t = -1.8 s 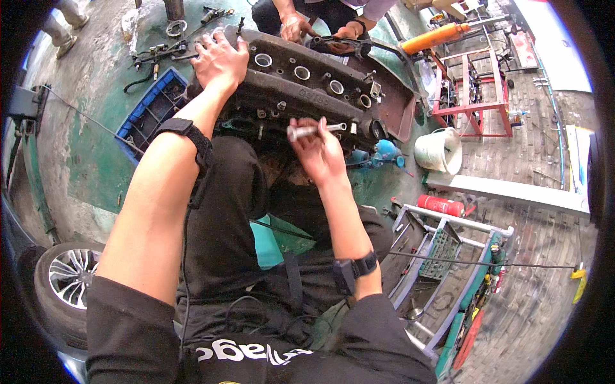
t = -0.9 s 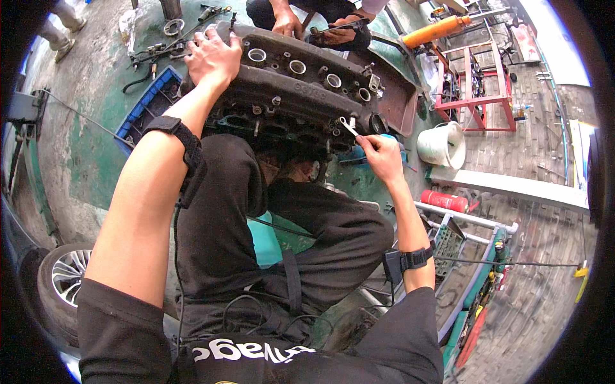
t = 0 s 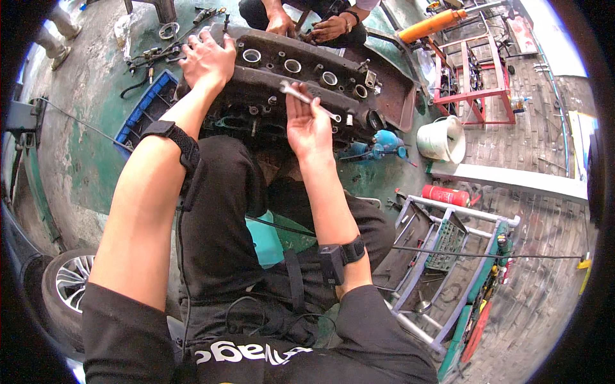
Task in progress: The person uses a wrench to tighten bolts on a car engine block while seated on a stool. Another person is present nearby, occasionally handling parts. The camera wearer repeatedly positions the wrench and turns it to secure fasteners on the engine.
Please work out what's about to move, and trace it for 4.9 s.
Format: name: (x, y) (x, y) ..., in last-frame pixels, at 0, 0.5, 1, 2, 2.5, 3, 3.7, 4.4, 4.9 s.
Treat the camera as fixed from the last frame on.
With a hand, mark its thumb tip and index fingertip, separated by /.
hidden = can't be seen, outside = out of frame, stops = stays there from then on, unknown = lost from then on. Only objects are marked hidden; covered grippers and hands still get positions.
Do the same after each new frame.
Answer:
silver combination wrench: (309, 102) (343, 135) (347, 131) (345, 135) (348, 129) (307, 115) (352, 131) (312, 135) (331, 139)
right hand: (320, 97)/(305, 87) (346, 141)/(340, 151) (352, 137)/(354, 154) (347, 144)/(348, 153) (352, 135)/(357, 146) (316, 106)/(294, 102) (357, 138)/(354, 148) (321, 119)/(302, 126) (336, 147)/(314, 160)

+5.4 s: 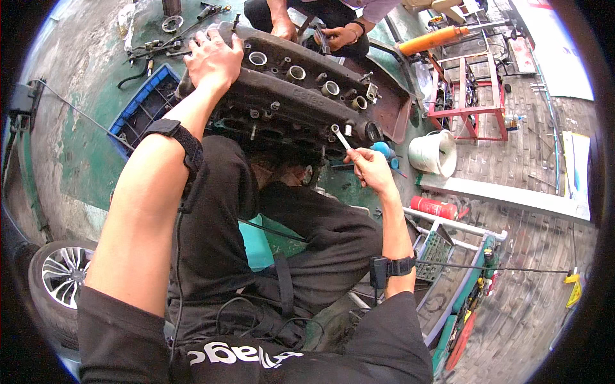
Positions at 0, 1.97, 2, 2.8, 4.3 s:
silver combination wrench: (343, 140) (345, 141) (344, 142) (309, 118) (322, 156)
right hand: (350, 151)/(347, 163) (351, 149)/(351, 165) (350, 150)/(349, 168) (319, 114)/(305, 107) (323, 141)/(311, 151)

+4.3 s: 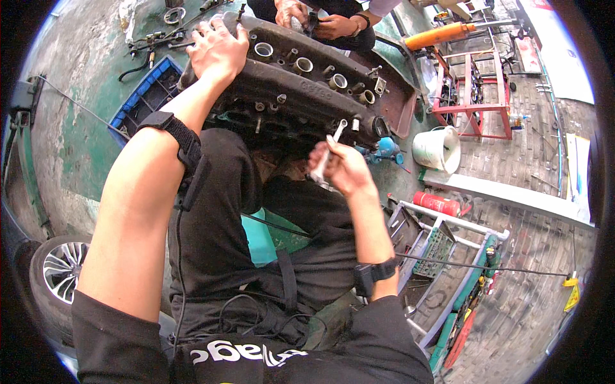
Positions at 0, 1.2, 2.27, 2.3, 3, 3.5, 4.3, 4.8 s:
silver combination wrench: (329, 151) (352, 133) (352, 136) (352, 137) (305, 108) (334, 140) (341, 130) (278, 143)
left hand: (239, 26)/(213, 19) (238, 27)/(212, 19) (237, 27)/(210, 20) (237, 27)/(210, 20) (272, 91)/(268, 83) (278, 88)/(262, 83) (269, 88)/(254, 84) (267, 95)/(276, 86)
right hand: (330, 135)/(317, 145) (358, 137)/(365, 157) (357, 147)/(360, 156) (359, 145)/(362, 154) (305, 103)/(293, 97) (333, 140)/(321, 146) (345, 138)/(341, 148) (277, 146)/(267, 154)

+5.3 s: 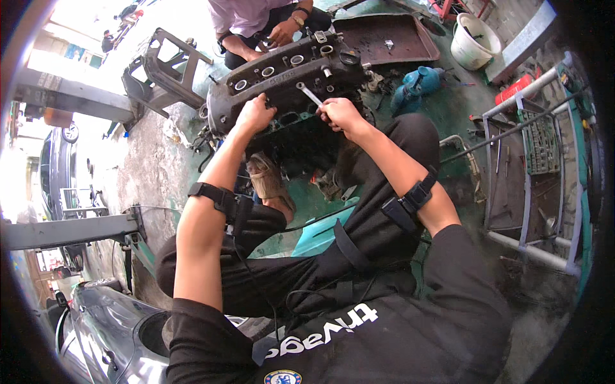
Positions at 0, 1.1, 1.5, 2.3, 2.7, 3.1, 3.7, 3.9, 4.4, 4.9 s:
silver combination wrench: (313, 98) (312, 112) (324, 92) (336, 87) (321, 108) (325, 87) (340, 87) (338, 87) (305, 103) (333, 78)
left hand: (274, 109)/(264, 96) (248, 105)/(246, 98) (261, 107)/(252, 99) (273, 102)/(268, 108) stops
right hand: (320, 108)/(318, 113) (320, 120)/(319, 127) (325, 96)/(336, 102) (345, 89)/(353, 98) (318, 105)/(317, 112) (333, 93)/(336, 94) (350, 88)/(356, 87) (344, 88)/(352, 92) (306, 93)/(296, 104) (337, 82)/(345, 87)

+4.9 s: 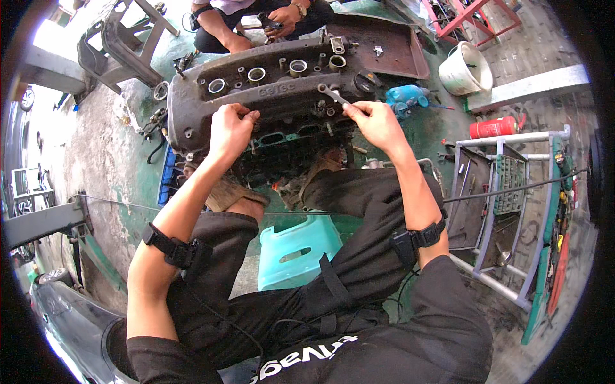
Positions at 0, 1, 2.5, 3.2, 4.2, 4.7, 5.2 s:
silver combination wrench: (338, 99) (335, 111) (340, 109) (333, 111) (332, 109) (339, 110) (306, 133)
right hand: (344, 108)/(348, 112) (344, 118)/(345, 122) (346, 116)/(344, 129) (337, 118)/(339, 134) (343, 117)/(347, 121) (349, 117)/(352, 119) (307, 120)/(293, 136)

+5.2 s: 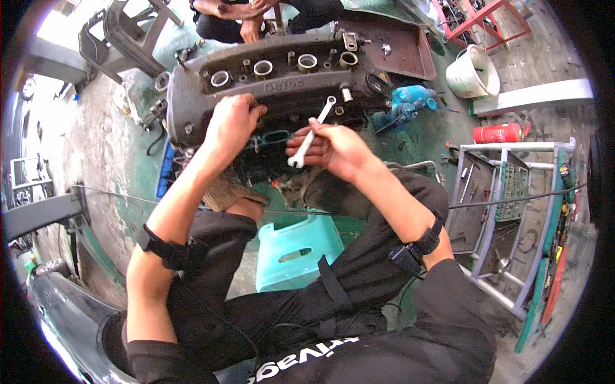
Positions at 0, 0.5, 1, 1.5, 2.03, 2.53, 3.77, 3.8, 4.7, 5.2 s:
silver combination wrench: (312, 132) (308, 124) (345, 112) (304, 128) (336, 114) (347, 110) (342, 110) (342, 111) (287, 137) (347, 108)
left hand: (262, 110)/(252, 107) (261, 108)/(250, 108) (262, 109)/(252, 111) (264, 109)/(253, 107) (264, 108)/(253, 109) (263, 108)/(253, 112) (264, 109)/(249, 113) stops
right hand: (315, 119)/(298, 134) (322, 135)/(315, 148) (357, 119)/(358, 130) (307, 118)/(290, 127) (350, 122)/(350, 121) (361, 118)/(364, 122) (353, 114)/(357, 122) (354, 115)/(360, 121) (285, 135)/(275, 144) (356, 117)/(355, 113)

